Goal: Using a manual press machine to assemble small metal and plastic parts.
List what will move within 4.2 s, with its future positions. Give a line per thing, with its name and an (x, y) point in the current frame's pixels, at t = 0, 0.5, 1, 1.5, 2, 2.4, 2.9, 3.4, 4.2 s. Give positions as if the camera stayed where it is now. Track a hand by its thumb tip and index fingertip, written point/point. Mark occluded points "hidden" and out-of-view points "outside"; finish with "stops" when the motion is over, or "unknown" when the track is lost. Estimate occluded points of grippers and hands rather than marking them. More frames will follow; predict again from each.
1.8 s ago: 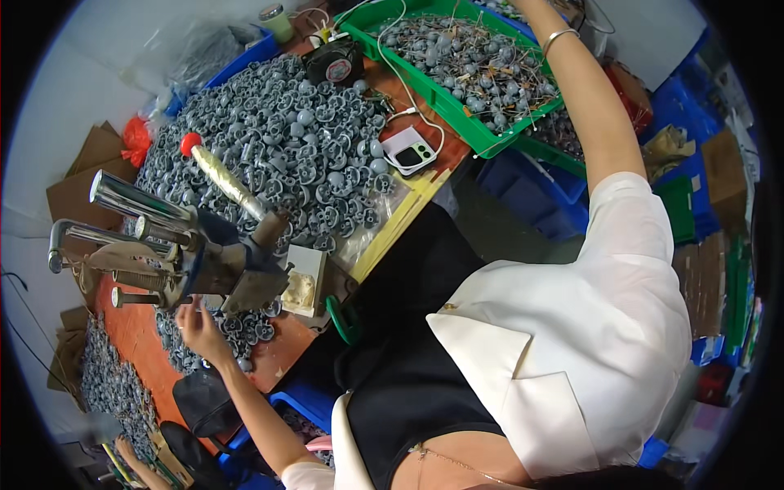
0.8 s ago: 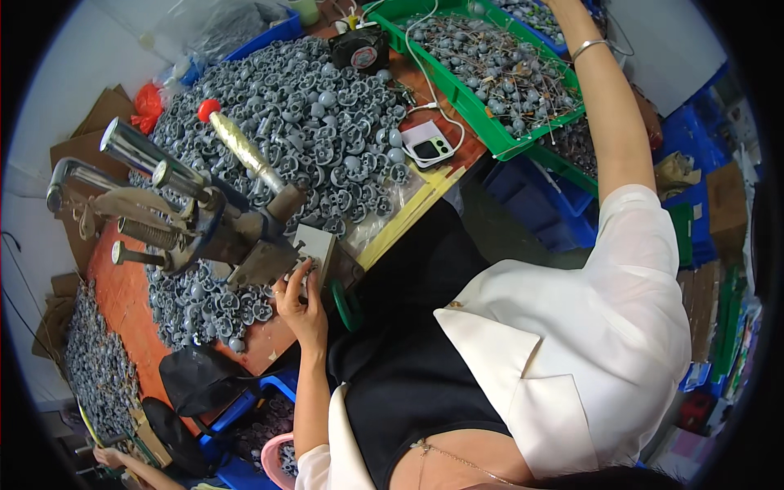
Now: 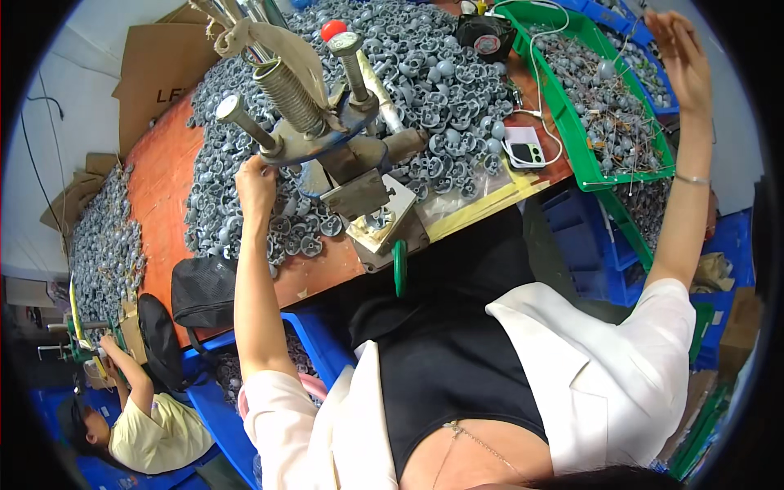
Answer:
press lever with red knob: (369, 78) (369, 78) (369, 78) (369, 78) (369, 78) (369, 78) (390, 49) (379, 84) (379, 84)
thin rod with gray ball: (637, 43) (400, 245) (388, 253) (412, 242) (387, 227) (382, 223) (387, 225) (366, 238) hidden
gray plastic half shell: hidden (349, 236) (371, 243) (372, 235) (373, 228) (379, 219) (375, 213) (364, 231) hidden
left hand: (270, 167)/(270, 157) (328, 233)/(340, 231) (344, 237)/(365, 237) (328, 260)/(338, 234) (377, 243)/(368, 230) (372, 233)/(367, 219) (373, 233)/(371, 218) (369, 262)/(369, 265) (241, 212)/(239, 203)
right hand: (690, 26)/(670, 15) (415, 245)/(426, 247) (398, 256)/(411, 257) (405, 229)/(401, 233) (385, 237)/(384, 224) (396, 228)/(394, 206) (383, 80)/(385, 33) (507, 92)/(504, 83) (654, 61)/(641, 57)

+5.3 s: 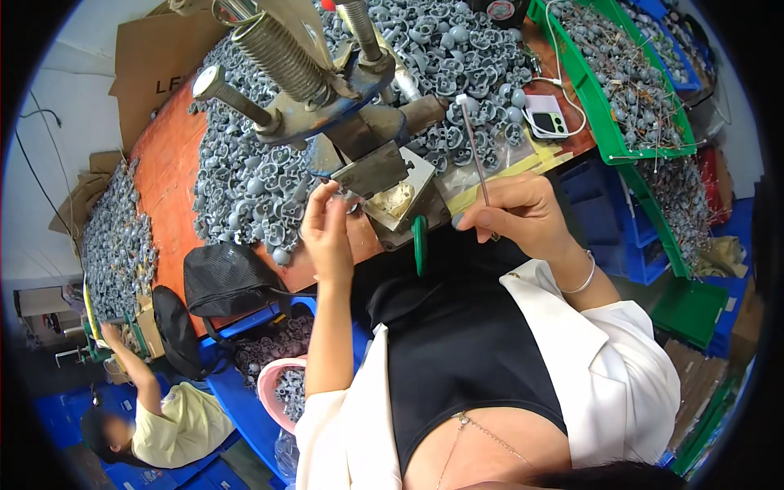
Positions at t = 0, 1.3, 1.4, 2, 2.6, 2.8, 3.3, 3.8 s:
thin rod with gray ball: (483, 190) (450, 231) (446, 230) (408, 239) (394, 236) (391, 240) (384, 217) (391, 212)
gray plastic half shell: (344, 195) (394, 200) (394, 200) (394, 200) (394, 200) (394, 200) (394, 200) hidden
gray plastic half shell: hidden hidden hidden (288, 186) (371, 225) (380, 238) (381, 222) (381, 209)
left hand: (343, 202)/(336, 187) (289, 164)/(282, 153) (276, 156)/(269, 148) (271, 192)/(283, 175) (351, 224)/(367, 200) (376, 241)/(384, 217) (347, 225)/(327, 210) (386, 215)/(381, 201)
right hand: (475, 217)/(469, 225) (460, 249)/(458, 249) (455, 248)/(451, 248) (418, 250)/(432, 270) (396, 243)/(408, 267) (400, 246)/(400, 258) (411, 209)/(411, 205) (409, 209)/(414, 200)

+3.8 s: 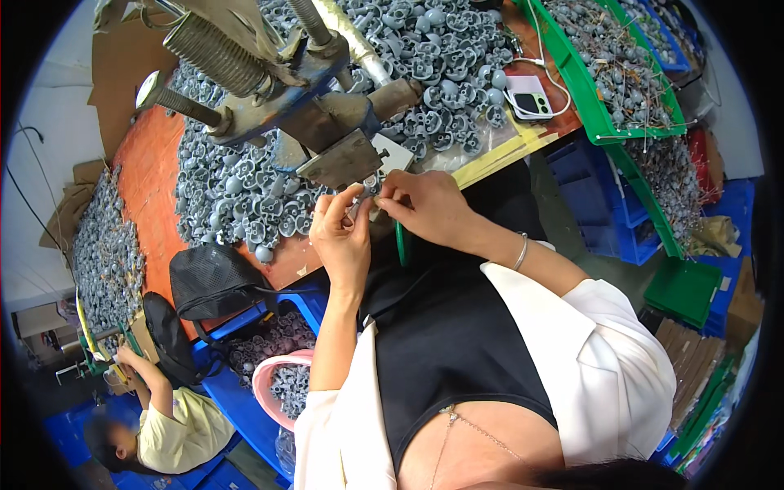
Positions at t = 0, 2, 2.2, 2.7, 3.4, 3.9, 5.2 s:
thin rod with gray ball: hidden (654, 8) (569, 122) (396, 267) (404, 242) (381, 209) (370, 207)
gray plastic half shell: hidden hidden (252, 145) (365, 185) (371, 186) stops
gray plastic half shell: hidden hidden hidden hidden (232, 162) (322, 198) (387, 205)
left hand: (367, 204)/(361, 189) (264, 154)/(252, 145) (256, 145)/(245, 141) (377, 202)/(378, 185) (235, 167)/(229, 162) (312, 212)/(305, 202) (338, 222)/(311, 207)

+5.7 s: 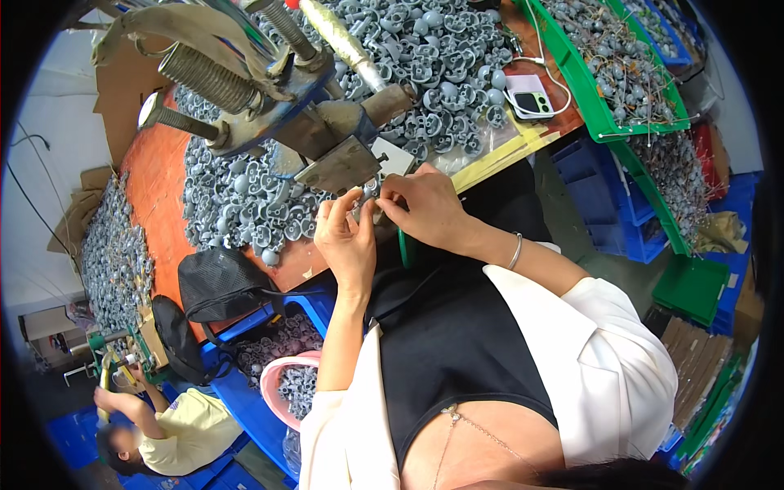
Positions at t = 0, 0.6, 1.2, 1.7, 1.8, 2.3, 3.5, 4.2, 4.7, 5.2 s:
left hand: (371, 204)/(362, 192) (372, 202)/(366, 190) (361, 221)/(356, 220) (140, 266)/(142, 252) (179, 190)/(176, 184) (247, 158)/(242, 149) (387, 188)/(362, 177) (250, 155)/(241, 143) (245, 154)/(236, 136) (233, 187)/(228, 181)
right hand: (386, 201)/(393, 197) (381, 32)/(368, 37) (487, 86)/(491, 60) (617, 46)/(617, 51) (632, 26)/(626, 27) outside unknown

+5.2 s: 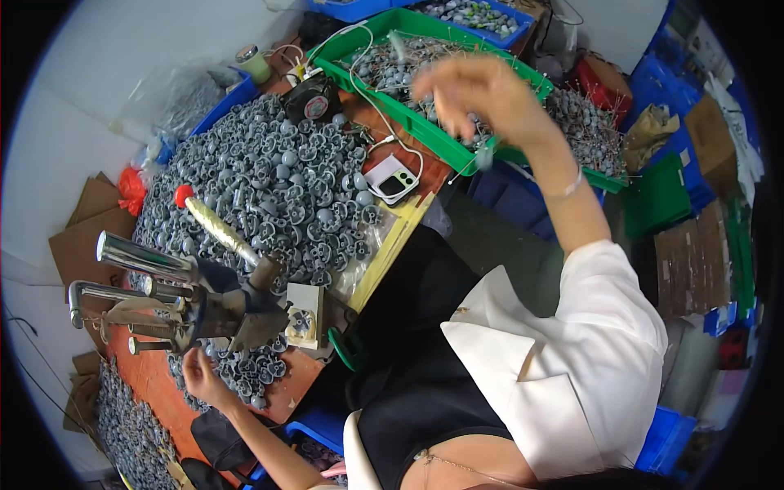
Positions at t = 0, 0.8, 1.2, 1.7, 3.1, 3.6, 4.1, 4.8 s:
thin rod with gray ball: (439, 96) (328, 339) (319, 333) (311, 321) (301, 342) hidden hidden hidden
thin rod with gray ball: hidden hidden hidden hidden hidden hidden (478, 21) (401, 203)
gray plastic half shell: (200, 352) (310, 342) (331, 339) (306, 325) (298, 332) hidden hidden hidden
left hand: (204, 352)/(199, 348) (306, 348)/(297, 338) (318, 356)/(313, 348) (317, 339)/(303, 333) (317, 355)/(322, 354) (149, 415)/(144, 409) (199, 310)/(191, 304) (206, 319)/(199, 311)
right hand: (440, 94)/(427, 111) (337, 338)/(348, 336) (324, 320)/(326, 327) (314, 327)/(312, 322) (354, 104)/(353, 97) (447, 37)/(450, 41) outside (444, 184)/(415, 189)

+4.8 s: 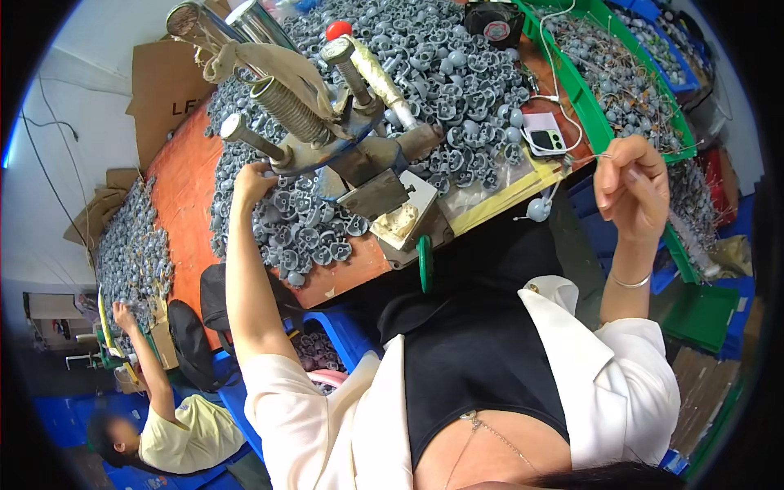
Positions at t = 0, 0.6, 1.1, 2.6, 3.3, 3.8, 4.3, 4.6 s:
thin rod with gray ball: (594, 157) (545, 204) (529, 219) (461, 239) (423, 247) (404, 290) (453, 293) (447, 295)
gray plastic half shell: hidden (274, 210) (401, 216) stops
gray plastic half shell: hidden hidden hidden hidden (282, 195) (356, 287) (398, 297) (418, 302)
left hand: (276, 177)/(271, 166) (299, 194)/(283, 195) (412, 222)/(398, 222) (286, 156)/(283, 143) (288, 193)/(281, 182) (348, 279)/(349, 267) (431, 295)/(427, 291) (422, 301)/(423, 290)
right hand: (639, 166)/(613, 153) (529, 205)/(522, 199) (506, 219)/(501, 214) (481, 248)/(475, 252) (439, 256)/(447, 264) (420, 293)/(422, 299) (444, 283)/(440, 289) (448, 297)/(450, 296)

